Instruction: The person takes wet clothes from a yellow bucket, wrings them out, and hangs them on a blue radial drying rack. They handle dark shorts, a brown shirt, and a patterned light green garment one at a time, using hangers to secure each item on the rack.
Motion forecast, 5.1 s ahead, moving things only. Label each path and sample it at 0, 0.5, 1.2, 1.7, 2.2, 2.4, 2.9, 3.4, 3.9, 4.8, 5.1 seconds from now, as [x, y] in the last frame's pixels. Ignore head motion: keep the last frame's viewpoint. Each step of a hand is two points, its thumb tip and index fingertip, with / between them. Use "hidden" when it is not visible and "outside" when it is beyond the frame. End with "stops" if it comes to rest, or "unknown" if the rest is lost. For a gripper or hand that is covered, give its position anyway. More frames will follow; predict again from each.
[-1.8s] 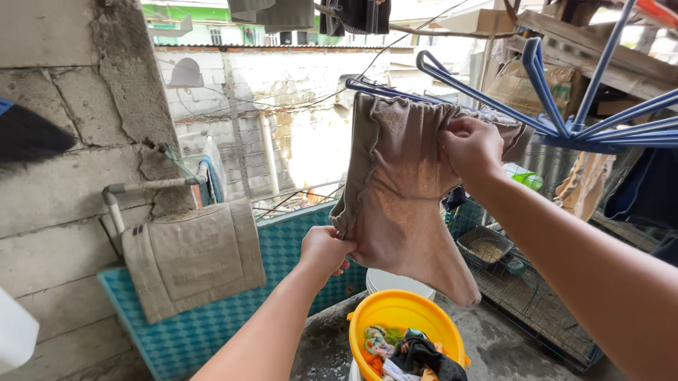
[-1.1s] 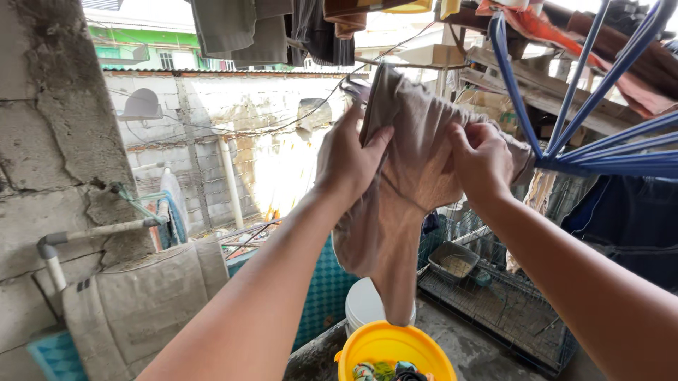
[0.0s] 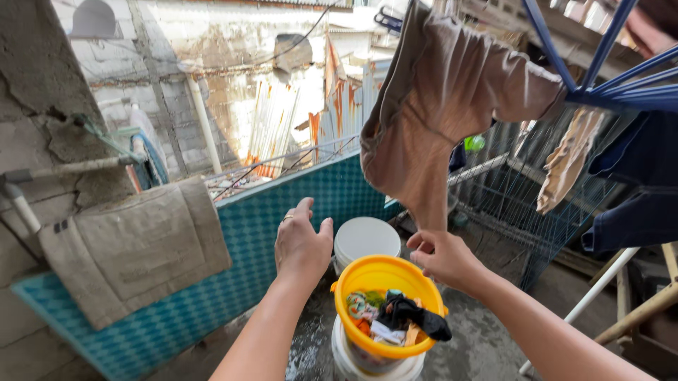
light green patterned garment: [360, 306] [360, 306] [360, 306] [360, 306] [372, 303] [369, 287] [384, 265] [462, 239] [502, 249] [335, 298] [371, 322]
left hand: [327, 220]/[307, 199] [303, 293]/[280, 275] [302, 311]/[285, 296] [285, 340]/[271, 323] [286, 341]/[276, 322] [297, 331]/[287, 313] [351, 308]/[340, 284] [401, 243]/[391, 244] [448, 195]/[460, 193] [356, 249]/[365, 238] [394, 238]/[415, 247]
right hand: [415, 257]/[412, 248] [424, 346]/[420, 334] [408, 305]/[404, 301] [364, 302]/[368, 306] [379, 291]/[383, 290] [383, 267]/[383, 263] [420, 206]/[417, 201] [566, 198]/[564, 188] [430, 281]/[422, 253] [364, 190]/[346, 205] [380, 174]/[355, 189]

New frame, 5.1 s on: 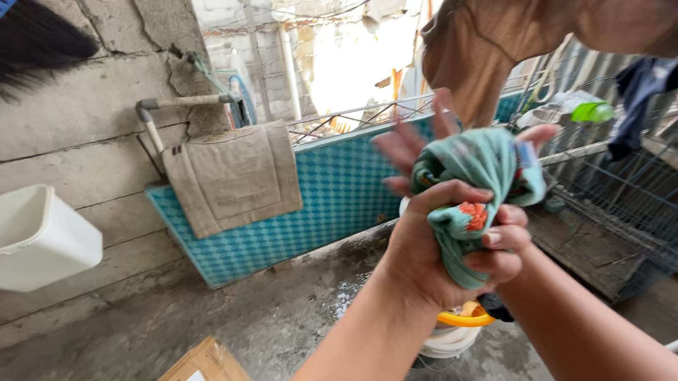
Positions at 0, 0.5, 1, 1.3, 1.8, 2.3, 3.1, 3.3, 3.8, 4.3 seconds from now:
light green patterned garment: [477, 190] [397, 222] [371, 186] [373, 184] [376, 174] [393, 179] [507, 225] [582, 256] outside outside
left hand: [478, 186]/[500, 200] [417, 222]/[412, 228] [399, 197]/[384, 206] [397, 189]/[381, 197] [388, 194]/[365, 176] [383, 171]/[362, 160] [509, 201]/[491, 192] [578, 207]/[549, 200] outside outside
right hand: [472, 124]/[441, 139] [362, 187]/[378, 184] [367, 169]/[372, 174] [369, 163]/[370, 168] [365, 148]/[374, 154] [405, 131]/[396, 152] [545, 180]/[514, 203] [617, 209]/[573, 221] outside outside

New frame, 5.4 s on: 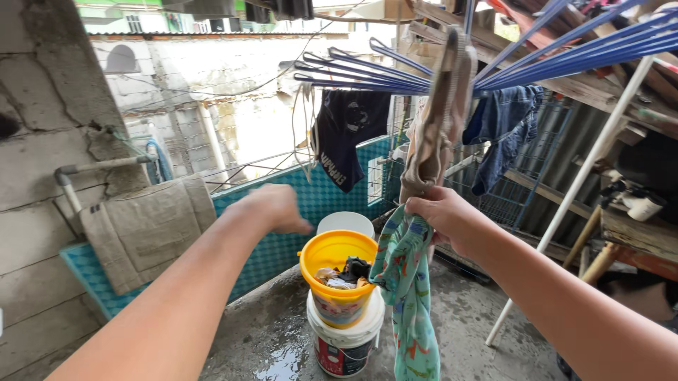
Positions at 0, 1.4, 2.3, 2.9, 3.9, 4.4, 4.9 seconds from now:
brown shirt: [440, 116] [540, 113] stops
light green patterned garment: [408, 280] [349, 293] [344, 290] [353, 289] [338, 274] [349, 283] [345, 290]
blue radial drying rack: [464, 89] [438, 78] stops
left hand: [308, 233]/[286, 218] [351, 263]/[352, 250] [336, 253]/[336, 252] [349, 243]/[348, 245] [321, 240]/[311, 248] [352, 240]/[352, 247] [350, 230]/[354, 236]
right hand: [408, 206]/[404, 204] [374, 233]/[365, 236] [368, 258]/[365, 250] [378, 261]/[378, 255] [402, 180]/[402, 188] [393, 194]/[384, 204] [379, 234]/[366, 237]

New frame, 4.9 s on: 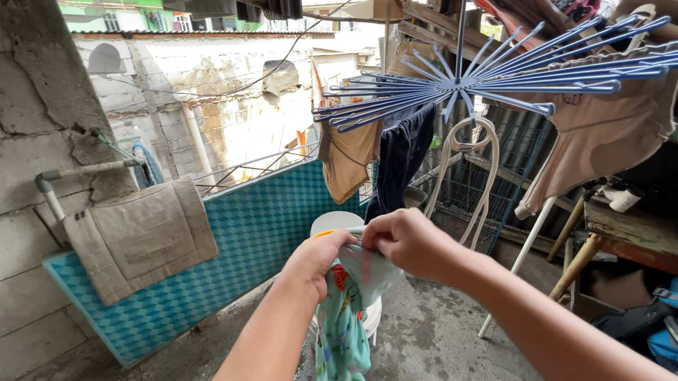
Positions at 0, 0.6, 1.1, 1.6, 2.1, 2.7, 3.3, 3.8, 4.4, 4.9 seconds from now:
light green patterned garment: [350, 296] [363, 288] [365, 265] [356, 256] [344, 260] [349, 286] [392, 266] [368, 277] [366, 278] [376, 299]
left hand: [352, 235]/[356, 241] [367, 223]/[372, 232] [327, 249]/[321, 234] [282, 214]/[275, 210] [279, 212]/[276, 210] [340, 222]/[344, 209] [350, 265]/[338, 257] [347, 216]/[354, 212] [364, 251]/[352, 223] [365, 268]/[361, 247]
right hand: [383, 239]/[370, 242] [384, 247]/[377, 239] [459, 189]/[459, 178] [479, 205]/[472, 207] [464, 216]/[453, 199] [429, 259]/[429, 224] [395, 192]/[382, 196] [401, 237]/[393, 241] [389, 213]/[379, 211] [384, 250]/[374, 244]

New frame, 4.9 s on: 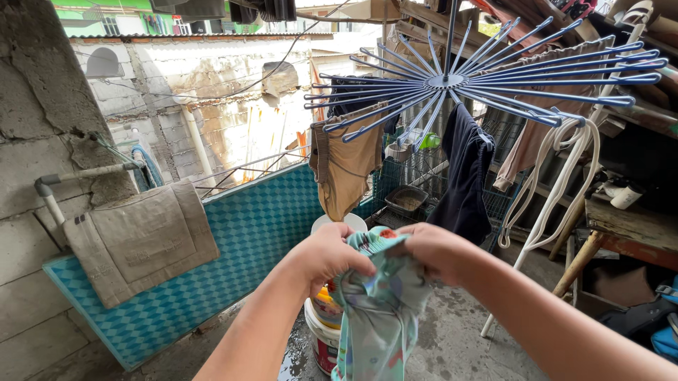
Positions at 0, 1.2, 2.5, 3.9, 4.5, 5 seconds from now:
light green patterned garment: [379, 302] [383, 295] [381, 311] [352, 299] [352, 294] [358, 300]
left hand: [367, 270]/[363, 249] [361, 255]/[363, 240] [372, 274]/[374, 263] [340, 233]/[341, 231] [362, 233]/[358, 225] [351, 251]/[349, 246]
right hand: [386, 251]/[376, 246] [381, 263]/[374, 247] [390, 277]/[381, 261] [371, 280]/[360, 253] [369, 274]/[354, 266] [377, 251]/[375, 246]

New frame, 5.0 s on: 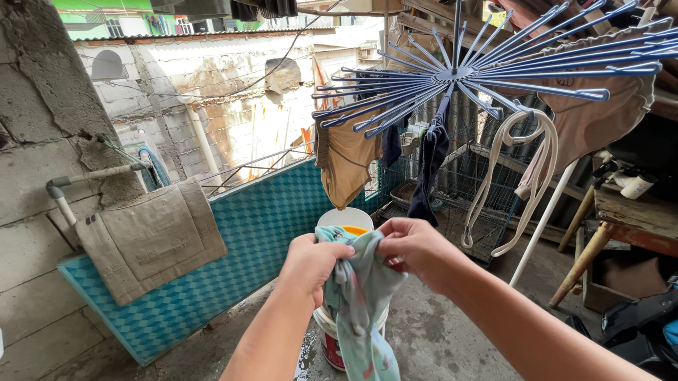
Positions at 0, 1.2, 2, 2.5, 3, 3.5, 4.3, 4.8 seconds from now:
light green patterned garment: [358, 296] [360, 272] [354, 296] [356, 296] [351, 302] [357, 291] [343, 267] [337, 286]
left hand: [350, 248]/[348, 242] [301, 213]/[303, 216] [345, 228]/[359, 243] [349, 231]/[360, 242] [364, 234]/[367, 248] [348, 222]/[349, 238] [279, 230]/[272, 215] [259, 257]/[247, 261]
right hand: [376, 247]/[374, 242] [446, 192]/[437, 187] [393, 254]/[381, 250] [389, 264]/[383, 251] [371, 276]/[369, 257] [368, 269]/[361, 246] [479, 213]/[472, 204] [509, 210]/[506, 204]

